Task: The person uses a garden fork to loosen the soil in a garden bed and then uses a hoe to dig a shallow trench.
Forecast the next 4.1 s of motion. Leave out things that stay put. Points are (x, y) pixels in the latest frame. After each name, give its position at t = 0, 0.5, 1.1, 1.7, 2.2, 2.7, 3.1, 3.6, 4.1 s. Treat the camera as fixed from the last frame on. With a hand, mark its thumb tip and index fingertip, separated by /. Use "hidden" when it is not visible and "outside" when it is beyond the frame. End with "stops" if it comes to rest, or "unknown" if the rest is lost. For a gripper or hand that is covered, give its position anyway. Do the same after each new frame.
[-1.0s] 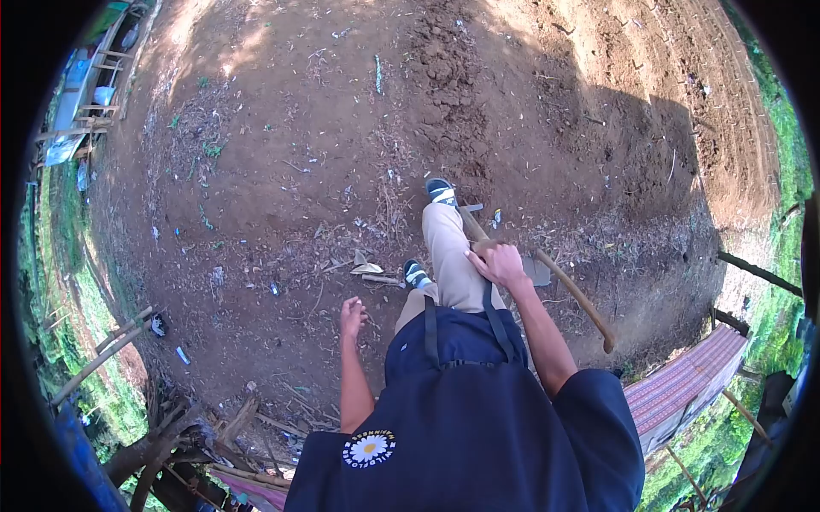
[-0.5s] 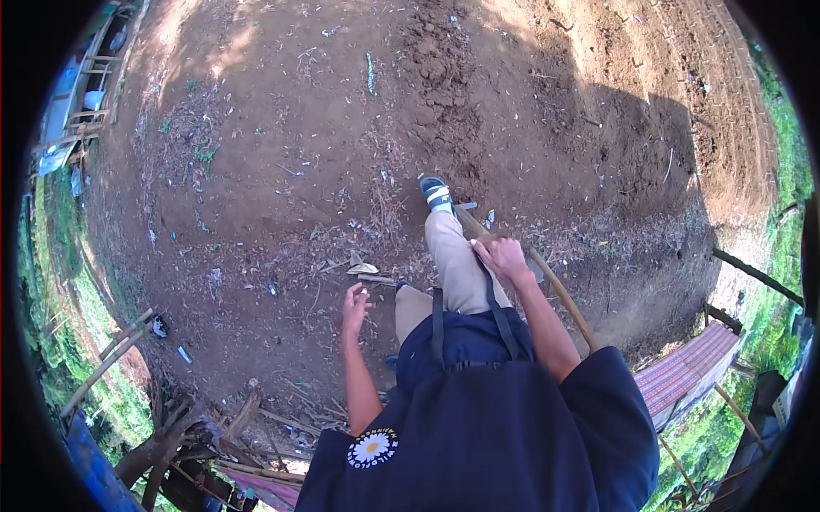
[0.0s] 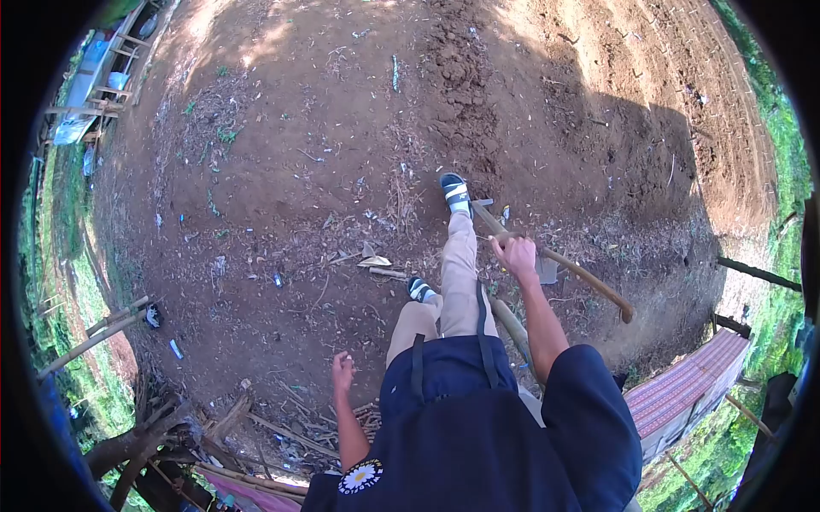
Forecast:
garden fork with wooden handle: (491, 223) (486, 260) (489, 249) (511, 218) (528, 195) (496, 162) (492, 185) (515, 176) (504, 148)
left hand: (351, 358)/(347, 352) (349, 387)/(346, 383) (368, 397)/(365, 394) (386, 404)/(385, 402) (389, 344)/(388, 343) (347, 259)/(348, 259) (373, 281)/(373, 280) (376, 278)/(377, 278) (379, 267)/(379, 267)
right hand: (493, 238)/(508, 249) (485, 340)/(492, 330) (490, 306)/(497, 303) (527, 236)/(526, 231) (544, 183)/(550, 189) (519, 171)/(532, 177) (502, 202)/(510, 209) (536, 141)/(558, 170) (524, 140)/(539, 165)

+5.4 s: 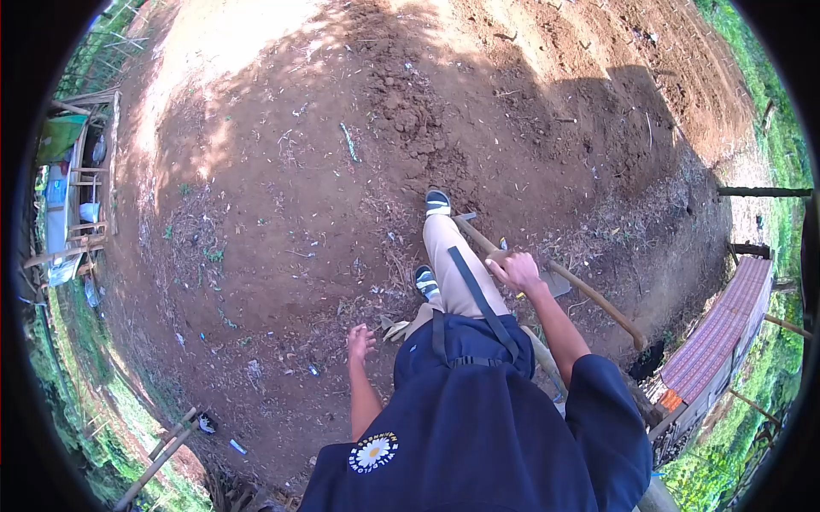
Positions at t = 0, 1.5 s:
garden fork with wooden handle: (478, 238) (479, 274)
left hand: (365, 326)/(365, 324) (373, 415)/(371, 416)
right hand: (490, 263)/(508, 270) (487, 337)/(495, 341)

